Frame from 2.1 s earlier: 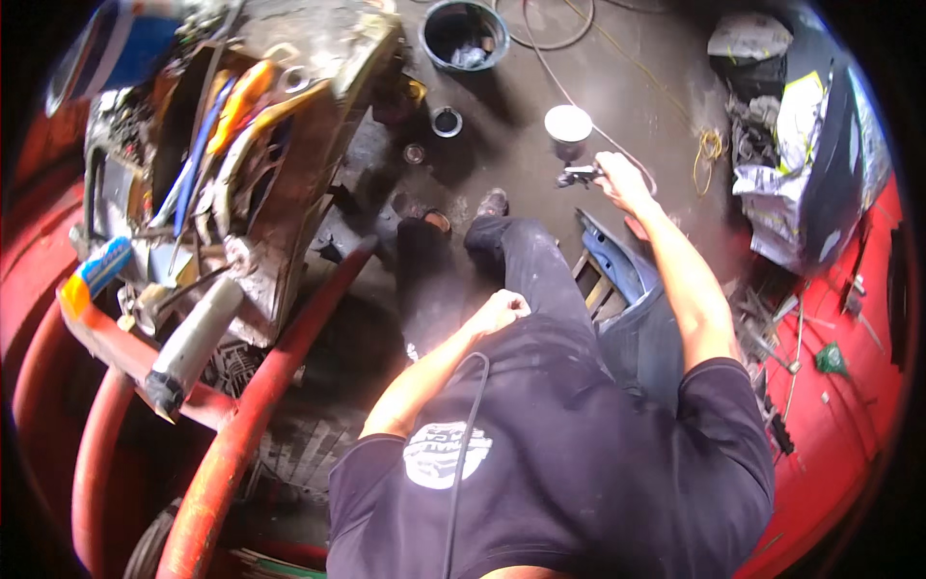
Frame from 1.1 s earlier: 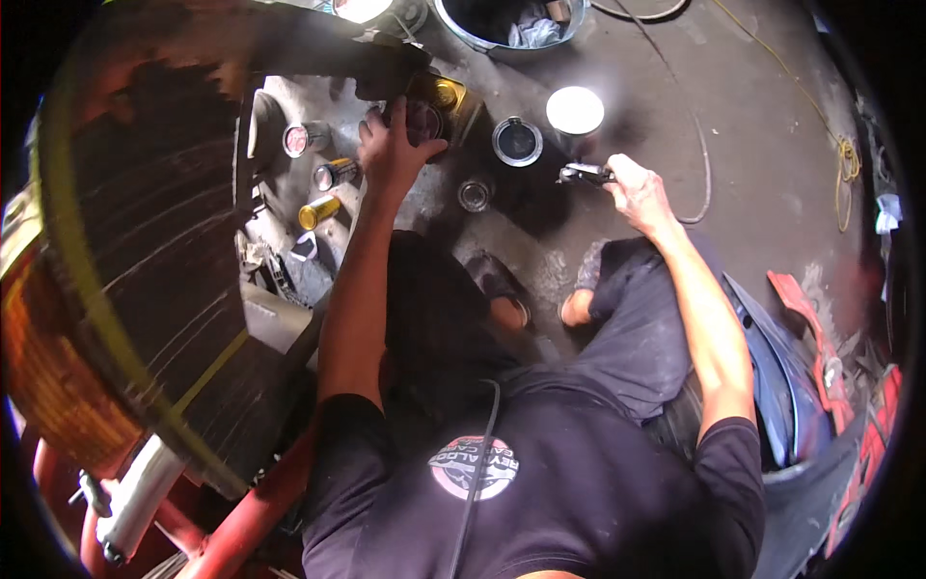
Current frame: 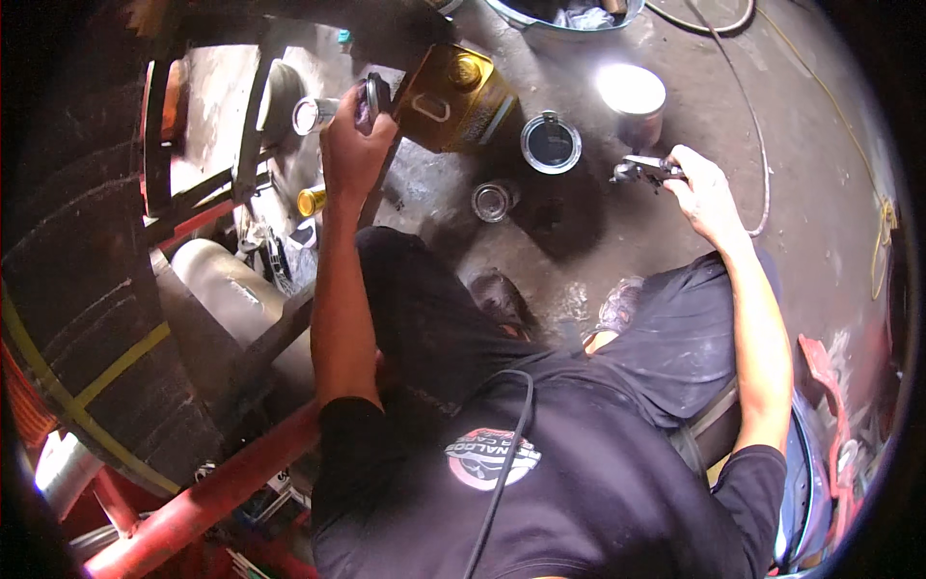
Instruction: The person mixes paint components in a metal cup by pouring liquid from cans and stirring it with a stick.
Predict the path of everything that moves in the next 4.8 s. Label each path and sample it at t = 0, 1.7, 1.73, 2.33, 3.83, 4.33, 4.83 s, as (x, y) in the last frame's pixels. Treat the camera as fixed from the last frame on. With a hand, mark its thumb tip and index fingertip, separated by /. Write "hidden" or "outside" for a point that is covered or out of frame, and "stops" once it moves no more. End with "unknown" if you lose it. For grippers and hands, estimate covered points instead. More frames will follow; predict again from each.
spray gun with metal cup: (642, 161) (673, 134) (673, 133) (666, 136) (658, 137) (665, 144) (672, 151)
white spray gun cup lid: (631, 88) (677, 61) (676, 62) (668, 63) (652, 67) (675, 75) (668, 81)
purple rag: (366, 104) (481, 183) (480, 183) (448, 110) (528, 223) (736, 158) hidden
round metal can lid: (376, 101) (498, 167) (497, 166) (436, 105) stops
left hand: (383, 114)/(366, 89) (501, 191)/(463, 150) (496, 190)/(460, 151) (455, 133)/(442, 95) (490, 254)/(476, 205) (726, 191)/(729, 167) (651, 351)/(681, 318)
right hand: (672, 183)/(674, 164) (695, 161)/(704, 148) (696, 161)/(704, 148) (692, 163)/(700, 148) (684, 161)/(686, 145) (701, 166)/(702, 153) (696, 174)/(700, 163)

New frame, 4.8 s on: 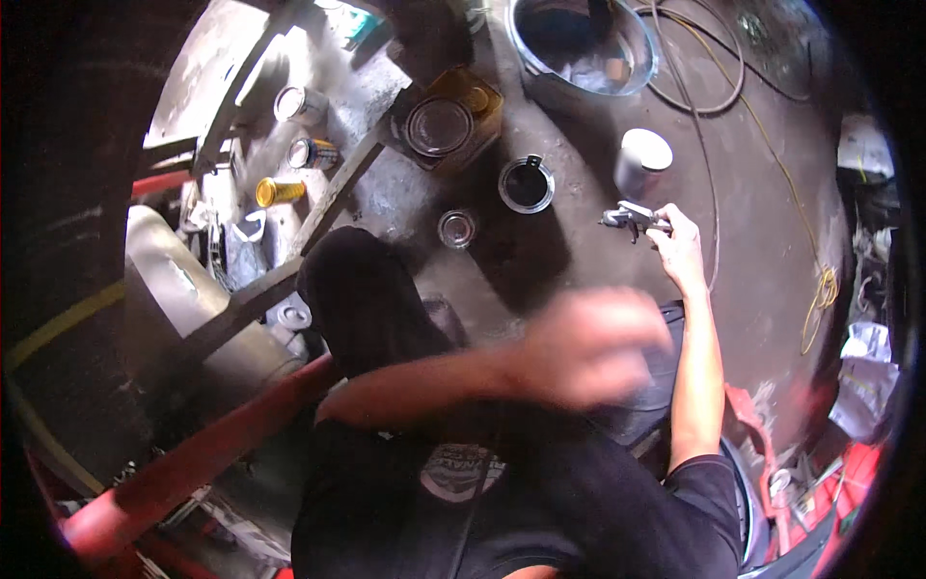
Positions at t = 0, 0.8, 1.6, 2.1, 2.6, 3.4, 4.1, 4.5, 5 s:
purple rag: hidden hidden hidden hidden hidden hidden (439, 214) (416, 145) (427, 155)
round metal can lid: (437, 126) (440, 122) (331, 194) stops
left hand: (625, 375)/(653, 348) (456, 152)/(421, 100) (352, 218)/(317, 178) (443, 159)/(402, 97) (453, 157)/(435, 103) (615, 431)/(640, 403) (413, 215)/(421, 188) (430, 168)/(425, 158) (442, 188)/(446, 172)

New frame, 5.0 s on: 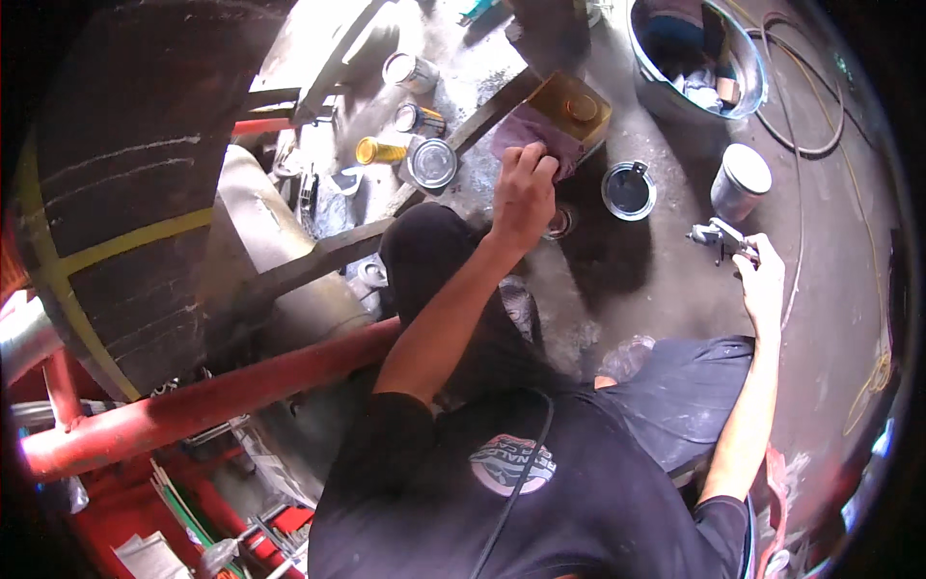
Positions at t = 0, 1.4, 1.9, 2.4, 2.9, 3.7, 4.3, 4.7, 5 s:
spray gun with metal cup: (725, 229) (732, 254) (735, 272) (731, 268) (729, 265) (727, 249) (682, 259) (675, 284) (683, 293)
white spray gun cup lid: (748, 168) (760, 196) (767, 219) (762, 216) (762, 212) (758, 191) (686, 198) (672, 227) (685, 245)
purple rag: (535, 142) (549, 122) stops
left hand: (547, 177)/(553, 162) (366, 131)/(343, 127) (380, 157)/(360, 144) (375, 151)/(355, 146) (387, 149)/(371, 144) (370, 134)/(351, 139) (683, 262)/(676, 170) (680, 263)/(681, 190) (683, 281)/(695, 210)
right hand: (739, 258)/(744, 250) (750, 282)/(755, 272) (754, 300)/(759, 293) (749, 298)/(755, 288) (748, 296)/(754, 288) (745, 279)/(752, 271) (705, 289)/(706, 274) (688, 307)/(688, 286) (679, 309)/(682, 280)

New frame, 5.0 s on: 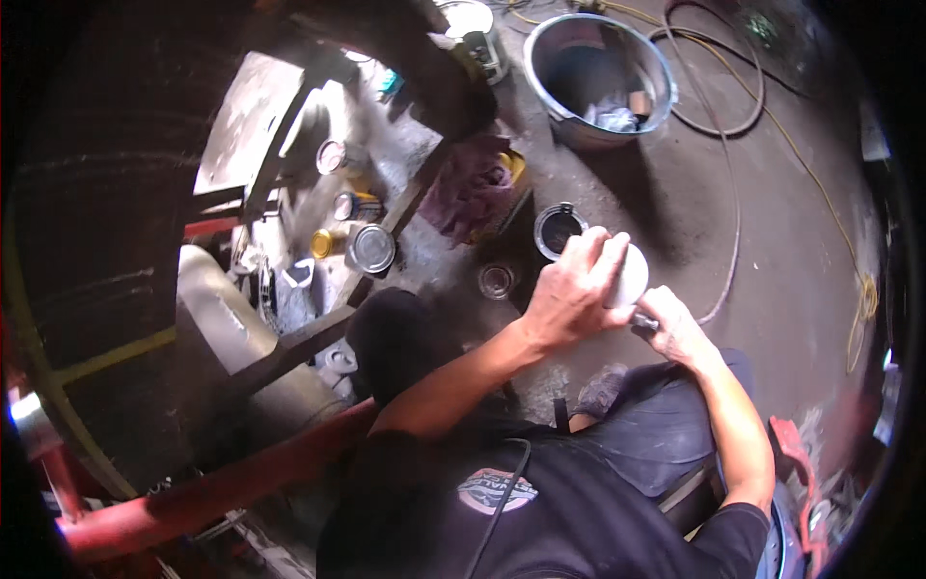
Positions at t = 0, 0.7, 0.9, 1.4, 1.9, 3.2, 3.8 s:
spray gun with metal cup: (635, 316) (626, 300) (633, 300) (627, 286) (636, 272) (626, 292) (624, 263)
white spray gun cup lid: (621, 274) (612, 259) (618, 252) (624, 240) (636, 223) (603, 262) (531, 182)
purple rag: (469, 188) (482, 171) (443, 182) (485, 175) (491, 173) (473, 185) (473, 185)
left hand: (627, 307)/(622, 237) (480, 195)/(469, 160) (428, 186)/(424, 160) (493, 202)/(468, 154) (496, 199)/(465, 146) (610, 294)/(620, 228) (528, 210)/(527, 155)
right hand: (636, 332)/(632, 303) (640, 321)/(640, 298) (643, 318)/(643, 294) (644, 310)/(645, 286) (660, 305)/(654, 277) (653, 315)/(639, 293) (656, 308)/(645, 289)

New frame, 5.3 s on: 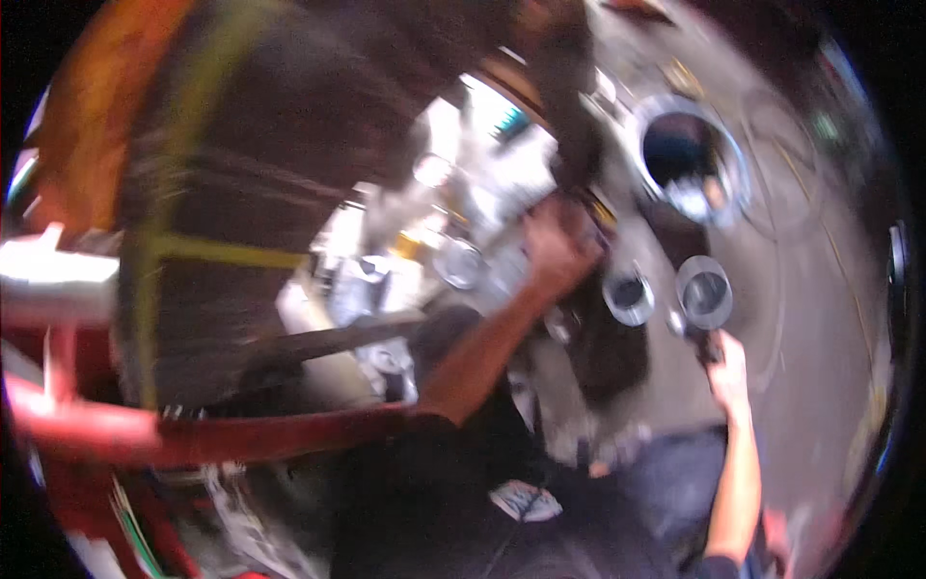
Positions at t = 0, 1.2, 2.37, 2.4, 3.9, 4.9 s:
spray gun with metal cup: (702, 318) (676, 282) (671, 287) (671, 286) (740, 401) (752, 389)
orange plastic cup: hidden hidden hidden hidden (117, 163) (82, 129)
left hand: (594, 249)/(580, 208) (540, 306)/(529, 271) (172, 359)/(118, 346) (148, 364)/(99, 352) (121, 163)/(118, 156) (87, 120)/(85, 116)
right hand: (701, 355)/(702, 336) (695, 319)/(685, 299) (685, 315)/(679, 298) (686, 315)/(679, 298) (752, 476)/(754, 434) (765, 478)/(766, 423)

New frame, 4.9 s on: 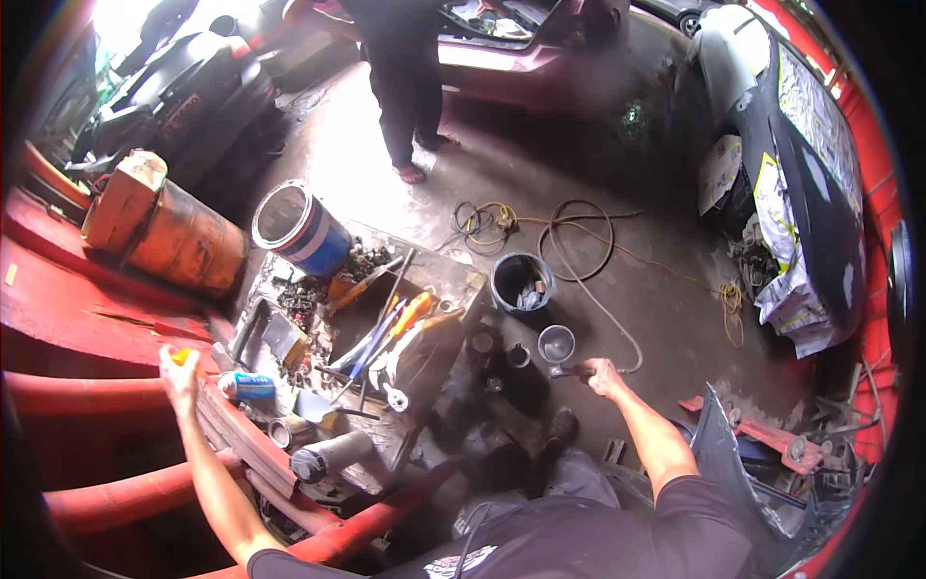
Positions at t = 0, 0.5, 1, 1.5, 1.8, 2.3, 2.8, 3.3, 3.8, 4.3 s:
spray gun with metal cup: (563, 363) (587, 363) (632, 349) (599, 352) (605, 353) (602, 347) (572, 355) stops
orange plastic cup: (181, 358) (537, 435) (572, 492) (595, 470) (604, 458) (568, 445) (536, 366) stops
left hand: (193, 352)/(172, 345) (536, 420)/(538, 417) (572, 475)/(573, 485) (602, 468)/(589, 456) (611, 454)/(600, 453) (559, 435)/(570, 439) (541, 377)/(533, 355) stops
right hand: (583, 379)/(575, 368) (608, 377)/(597, 366) (644, 366)/(639, 353) (615, 366)/(610, 355) (618, 365)/(613, 355) (612, 360)/(609, 350) (589, 364)/(584, 356) stops

